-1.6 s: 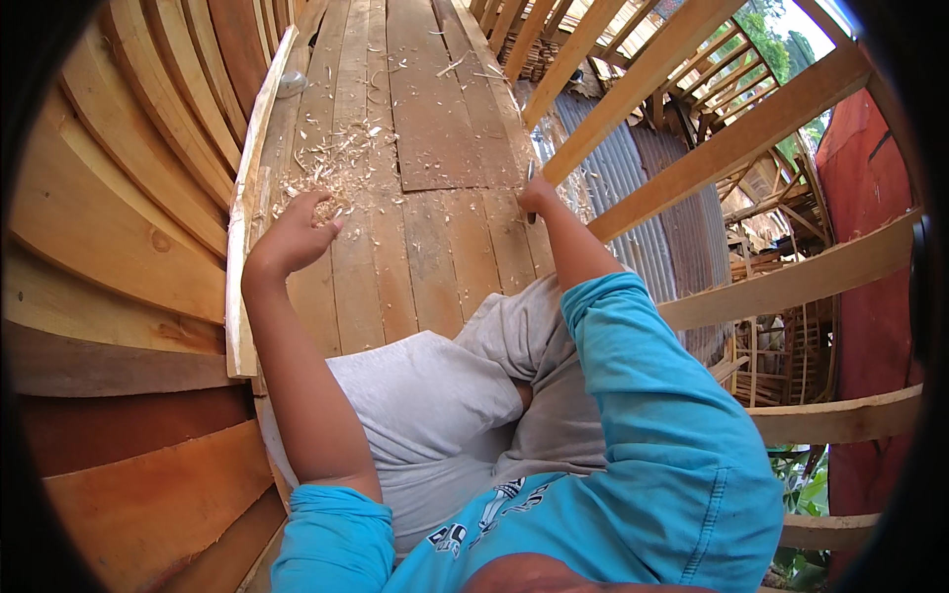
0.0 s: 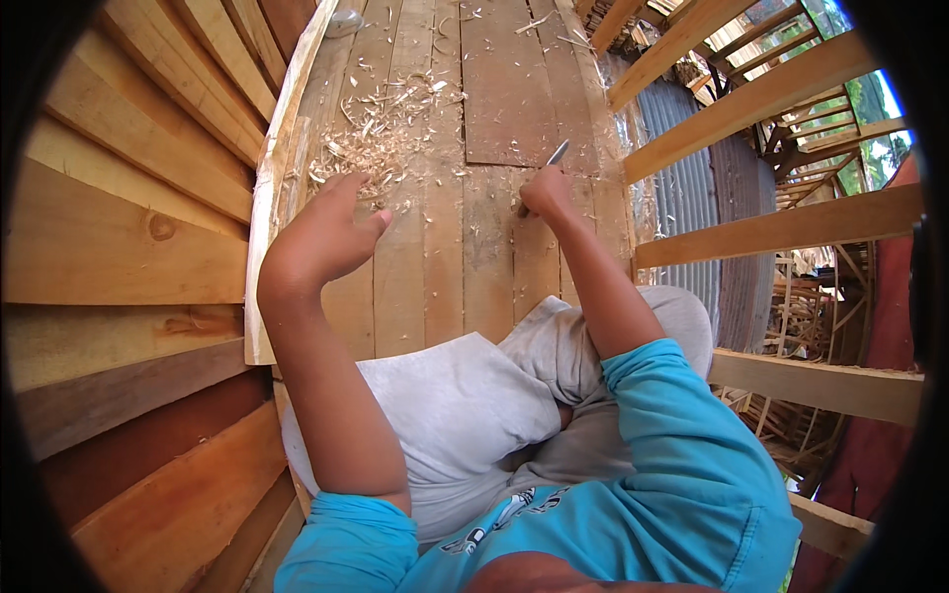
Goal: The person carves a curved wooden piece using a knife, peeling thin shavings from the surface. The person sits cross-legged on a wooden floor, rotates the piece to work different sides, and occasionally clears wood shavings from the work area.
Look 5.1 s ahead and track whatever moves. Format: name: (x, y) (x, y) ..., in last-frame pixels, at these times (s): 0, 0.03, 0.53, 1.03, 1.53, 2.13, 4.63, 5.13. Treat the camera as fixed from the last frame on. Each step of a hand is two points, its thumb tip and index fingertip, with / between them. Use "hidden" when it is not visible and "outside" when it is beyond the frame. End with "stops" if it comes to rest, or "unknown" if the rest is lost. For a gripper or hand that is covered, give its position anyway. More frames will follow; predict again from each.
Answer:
knife with dark handle: (552, 162) (541, 162) (535, 175) (545, 187) (562, 206) (529, 205) (564, 190) (623, 161)
right hand: (516, 189)/(520, 186) (505, 194)/(509, 190) (506, 208)/(515, 206) (506, 219)/(510, 225) (519, 225)/(528, 220) (492, 224)/(515, 206) (554, 215)/(556, 213) (612, 177)/(609, 185)

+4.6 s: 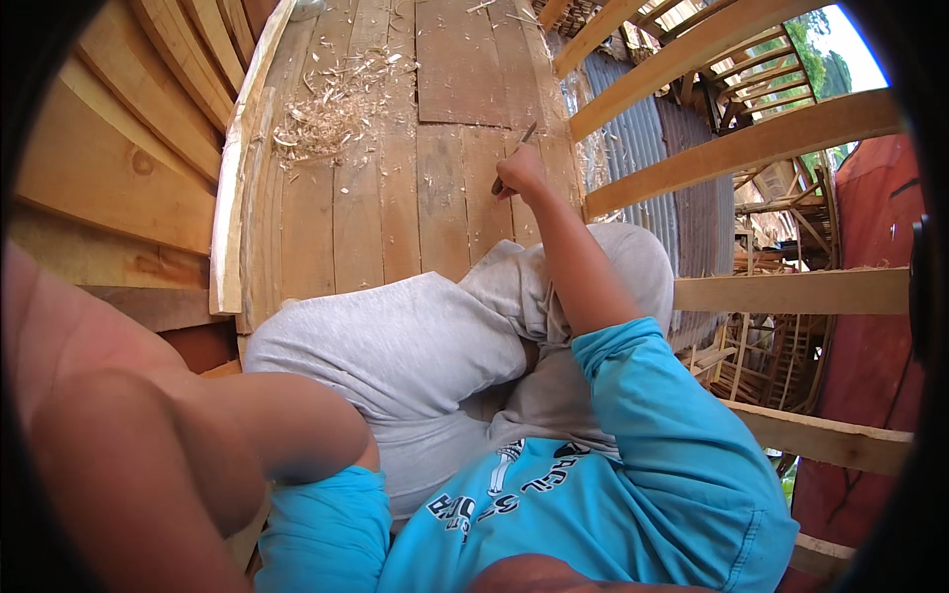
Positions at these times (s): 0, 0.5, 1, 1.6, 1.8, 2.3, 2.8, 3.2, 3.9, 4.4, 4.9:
knife with dark handle: (520, 145) (577, 122) (567, 109) (562, 65) (563, 63) (565, 63) (512, 57) (438, 70) (412, 101) (395, 76) (426, 74)
pile of wood shavings: (329, 119) (329, 119) (329, 119) (329, 119) (329, 119) (329, 119) (329, 119) (329, 119) (329, 106) (325, 106) (314, 102)
right hand: (511, 168)/(514, 168) (567, 137)/(564, 144) (554, 125)/(552, 123) (566, 78)/(563, 81) (562, 72)/(563, 82) (569, 66)/(566, 72) (504, 58)/(503, 60) (444, 87)/(445, 90) (422, 118)/(423, 120) (409, 97)/(402, 90) (432, 96)/(435, 96)

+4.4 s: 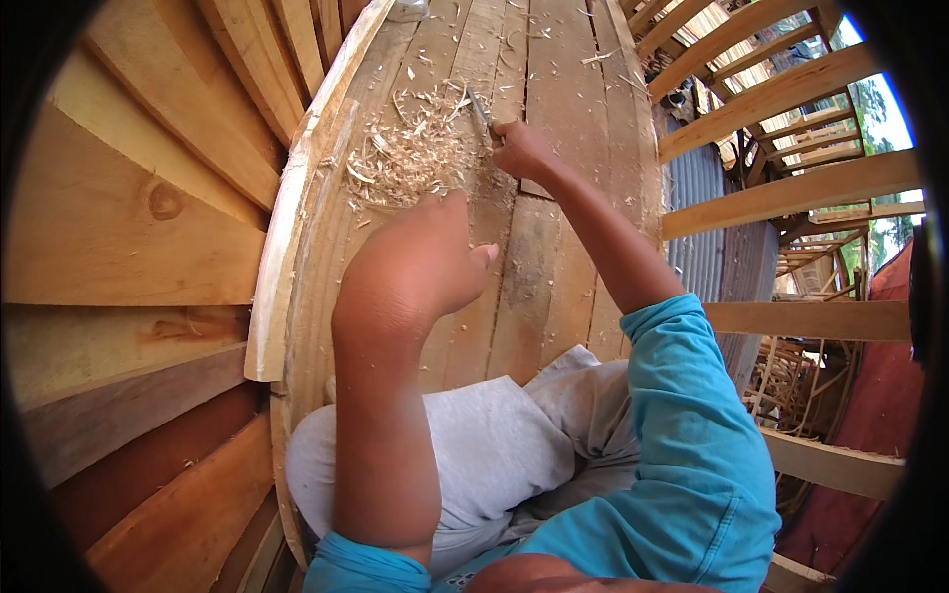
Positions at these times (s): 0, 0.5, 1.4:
knife with dark handle: (486, 123) (522, 130) (461, 166)
left hand: (482, 248)/(447, 202) (481, 248)/(445, 199) (416, 233)/(370, 183)
right hand: (499, 152)/(490, 141) (524, 157)/(526, 157) (454, 209)/(460, 203)

